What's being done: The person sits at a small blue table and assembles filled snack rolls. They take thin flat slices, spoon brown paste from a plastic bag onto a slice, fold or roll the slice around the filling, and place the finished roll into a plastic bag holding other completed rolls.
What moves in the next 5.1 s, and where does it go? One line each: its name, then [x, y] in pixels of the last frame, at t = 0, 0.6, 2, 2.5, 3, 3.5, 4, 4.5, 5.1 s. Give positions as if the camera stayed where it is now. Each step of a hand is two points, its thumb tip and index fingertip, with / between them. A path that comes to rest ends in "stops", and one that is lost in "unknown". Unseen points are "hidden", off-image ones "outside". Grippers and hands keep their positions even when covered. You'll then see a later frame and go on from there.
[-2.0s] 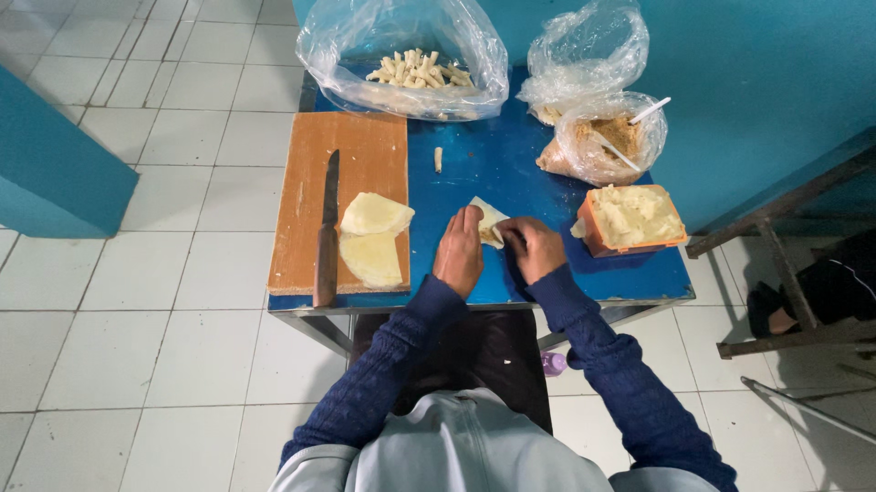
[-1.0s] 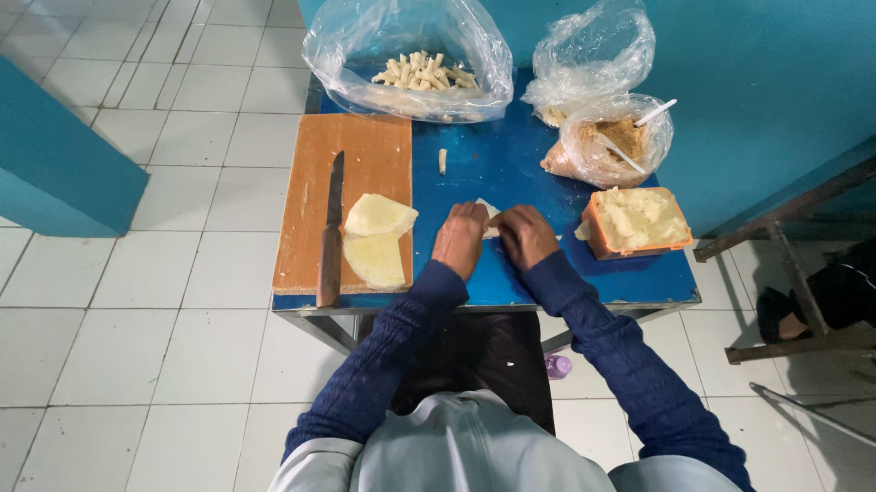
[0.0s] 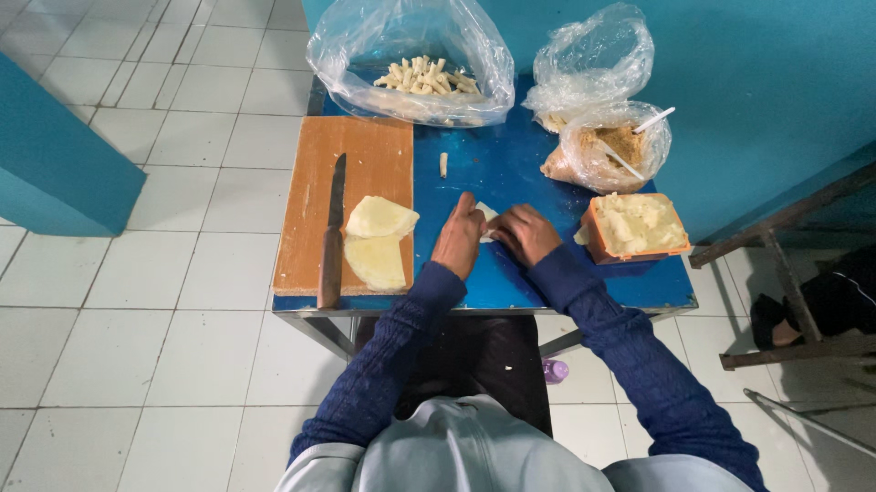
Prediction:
white plastic spoon: [621, 161] [621, 161] [621, 161] [621, 161] [633, 145] [622, 149] [595, 181] [516, 231] [619, 163]
left hand: [475, 228]/[477, 228] [465, 227]/[461, 218] [459, 232]/[457, 225] [469, 229]/[467, 217] [472, 232]/[465, 215] [469, 231]/[463, 214] [469, 231]/[461, 214] [474, 223]/[464, 207] [482, 230]/[472, 210]
right hand: [494, 232]/[494, 226] [500, 238]/[490, 218] [423, 169]/[423, 164] [613, 117]/[614, 127] [637, 146]/[642, 149] [625, 145]/[628, 147] [616, 200]/[612, 193] [535, 237]/[538, 236] [639, 187]/[636, 186]

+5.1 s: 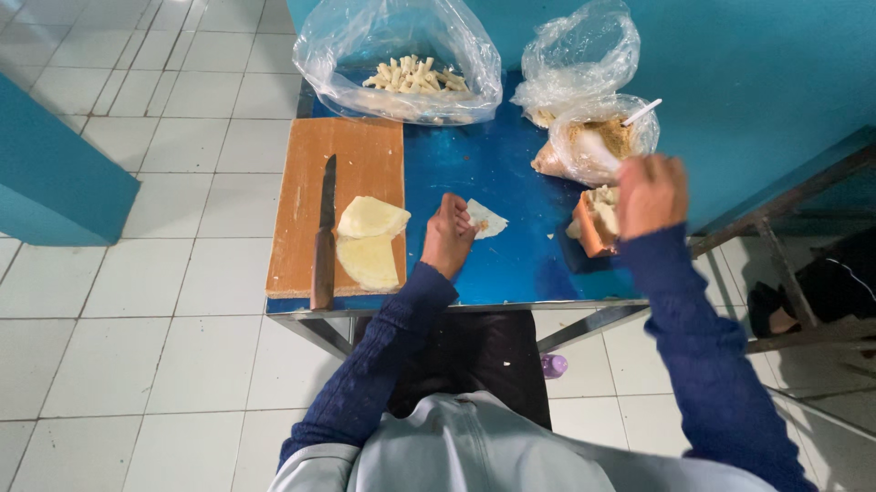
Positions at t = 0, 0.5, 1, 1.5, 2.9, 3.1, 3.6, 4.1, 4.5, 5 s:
thin pastry wrapper: [485, 220] [484, 221] [482, 222] [478, 213] [471, 200] [473, 198] [449, 63] hidden hidden hidden
thin pastry wrapper: [371, 217] [371, 217] [371, 217] [371, 217] [371, 217] [371, 217] [371, 217] [350, 216] [364, 200] [393, 183]
left hand: [475, 226]/[464, 207] [479, 241]/[479, 210] [489, 241]/[479, 211] [469, 219]/[472, 218] [434, 227]/[439, 198] [376, 213]/[383, 193] [362, 217]/[347, 213] [369, 267]/[371, 251] [362, 252]/[341, 242] [418, 192]/[401, 190]
right hand: [628, 179]/[625, 178] [501, 221]/[507, 215] [497, 227]/[490, 219] [484, 210]/[488, 207] [484, 201]/[470, 176] [491, 195]/[462, 162] [454, 107]/[466, 75] [369, 223]/[373, 215] [378, 198]/[380, 198] [421, 187]/[418, 184]

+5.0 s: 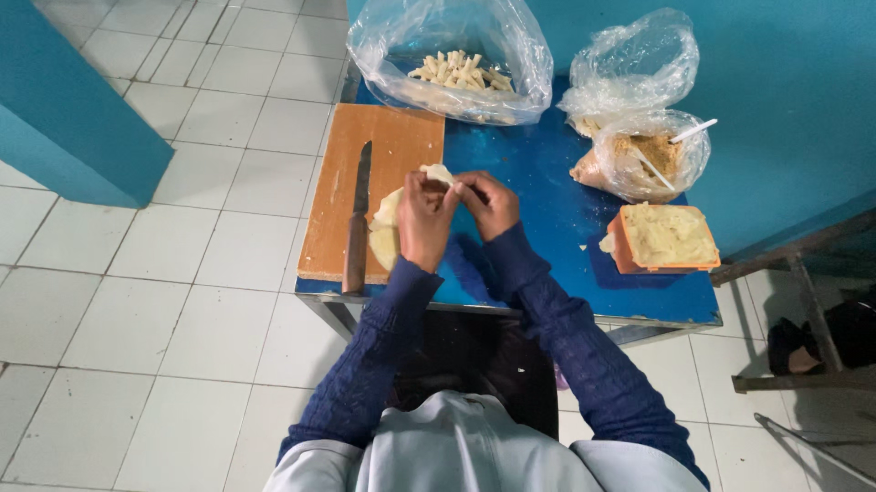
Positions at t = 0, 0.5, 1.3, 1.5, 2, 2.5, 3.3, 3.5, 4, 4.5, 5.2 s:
thin pastry wrapper: [437, 176] [473, 210] [555, 187] [515, 210] stops
thin pastry wrapper: hidden hidden [476, 235] [477, 241] [501, 253] [541, 199] [522, 224] stops
thin pastry wrapper: hidden hidden hidden hidden hidden [467, 241] [505, 249] [518, 246] stops
thin pastry wrapper: [383, 247] [383, 247] [383, 247] [383, 247] [383, 247] [383, 247] [383, 247] [383, 247] [383, 247] [383, 247] [412, 246]
left hand: [456, 188]/[438, 184] [475, 214]/[467, 220] [460, 236]/[463, 225] [470, 240]/[469, 241] [489, 244]/[491, 252] [460, 236]/[459, 237] [500, 243]/[487, 217] [502, 243]/[495, 209] [509, 227]/[507, 185] [506, 228]/[496, 196] [404, 279]/[396, 264]
right hand: [459, 183]/[456, 179] [486, 223]/[487, 218] [554, 197]/[554, 196] [515, 225]/[513, 217] [514, 246]/[513, 244] [548, 211]/[547, 206] [525, 245]/[524, 244] [531, 241]/[537, 236] [537, 231]/[546, 218] [529, 232]/[543, 213] [422, 247]/[427, 241]

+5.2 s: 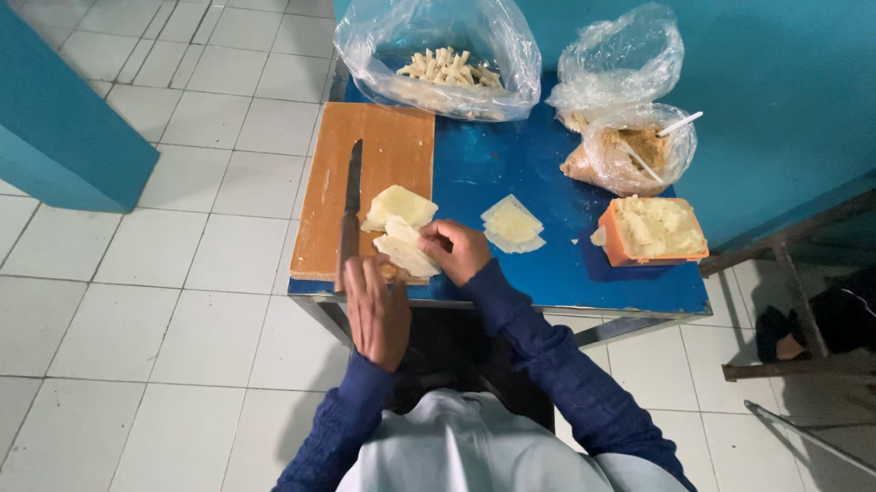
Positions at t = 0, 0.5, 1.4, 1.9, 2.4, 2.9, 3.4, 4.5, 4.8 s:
thin pastry wrapper: [407, 245] [411, 262] [470, 258] [523, 226] [514, 242] stops
thin pastry wrapper: hidden hidden hidden [462, 264] [465, 260] [500, 261] [522, 260] [503, 255] [518, 255]
thin pastry wrapper: hidden hidden hidden hidden hidden hidden [483, 267] [474, 260] [507, 274]
left hand: [398, 278]/[391, 263] [400, 266]/[392, 244] [454, 262]/[460, 264] [445, 262]/[442, 264] [444, 265]/[446, 264] [478, 266]/[483, 264] [470, 260]/[462, 260] [464, 266]/[449, 239] [494, 268]/[482, 244]
right hand: [416, 245]/[420, 239] [427, 263]/[430, 255] [495, 255]/[488, 255] [539, 223]/[536, 218] [504, 253]/[505, 243] [507, 263]/[501, 260] [541, 259]/[540, 256] [505, 272]/[507, 254] [518, 266]/[525, 267]

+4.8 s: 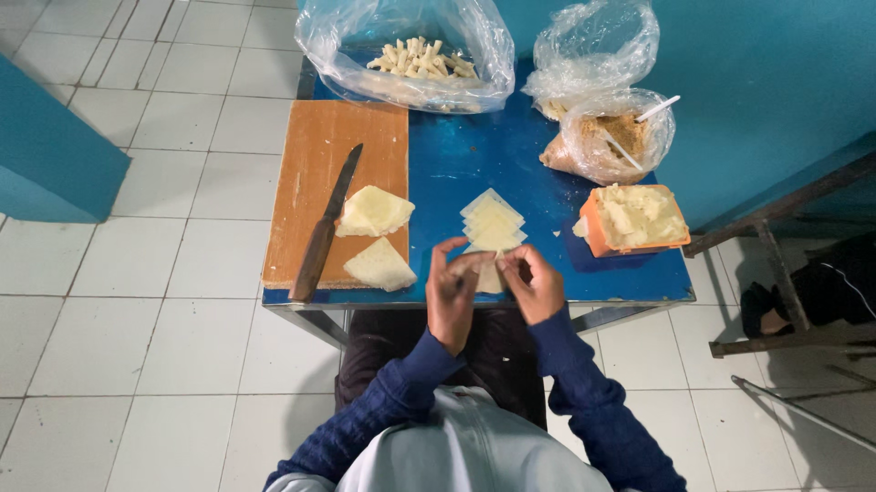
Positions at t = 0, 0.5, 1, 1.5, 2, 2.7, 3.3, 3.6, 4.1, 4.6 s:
thin pastry wrapper: [379, 265] [379, 265] [371, 266] [405, 280] [505, 261] [497, 272] stops
thin pastry wrapper: hidden hidden hidden hidden [417, 304] [442, 292] [494, 285] [491, 287] [503, 293] [503, 293]
left hand: [475, 265]/[462, 241] [483, 255]/[475, 217] [381, 304]/[372, 294] [410, 292]/[389, 278] [415, 300]/[400, 284] [438, 296]/[418, 269] [481, 283]/[474, 251] [477, 287]/[469, 252] [490, 309]/[493, 280] [489, 310]/[493, 282]
right hand: [500, 261]/[508, 261] [505, 254]/[513, 246] [379, 292]/[381, 267] [422, 273]/[420, 274] [519, 255]/[517, 245] [499, 292]/[493, 276] [502, 275]/[512, 262] [495, 276]/[513, 251] [536, 266]/[550, 240] [605, 261]/[632, 235]

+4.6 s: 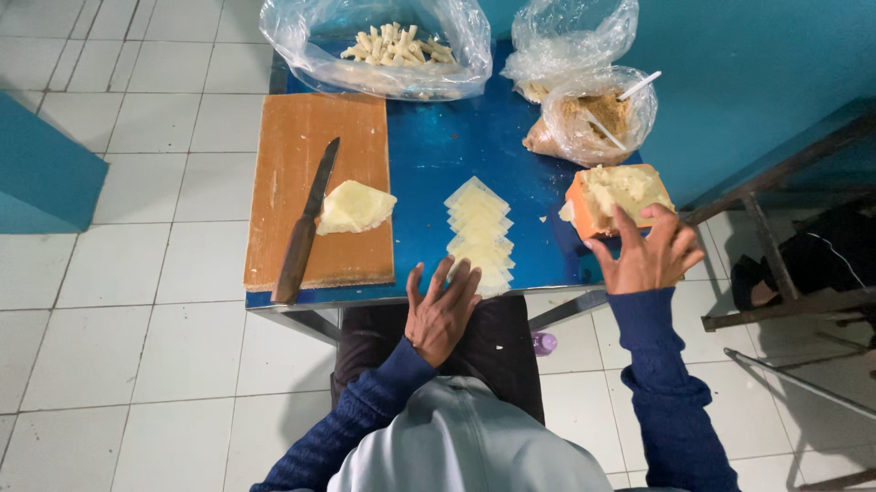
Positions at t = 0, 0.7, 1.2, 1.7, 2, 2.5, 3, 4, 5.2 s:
left hand: [475, 298]/[477, 270] [474, 298]/[476, 269] [469, 298]/[464, 260] [463, 294]/[462, 260] [465, 291]/[461, 263] [484, 292]/[466, 244] [488, 286]/[467, 249] [492, 275]/[466, 246] [473, 252]/[461, 230]
right hand: [587, 243]/[612, 215] [586, 238]/[607, 227] [514, 277]/[481, 253] [521, 260]/[492, 240] [506, 277]/[470, 254] [513, 253]/[476, 229] [525, 241]/[481, 213] [520, 227]/[477, 203] [622, 224]/[603, 223]

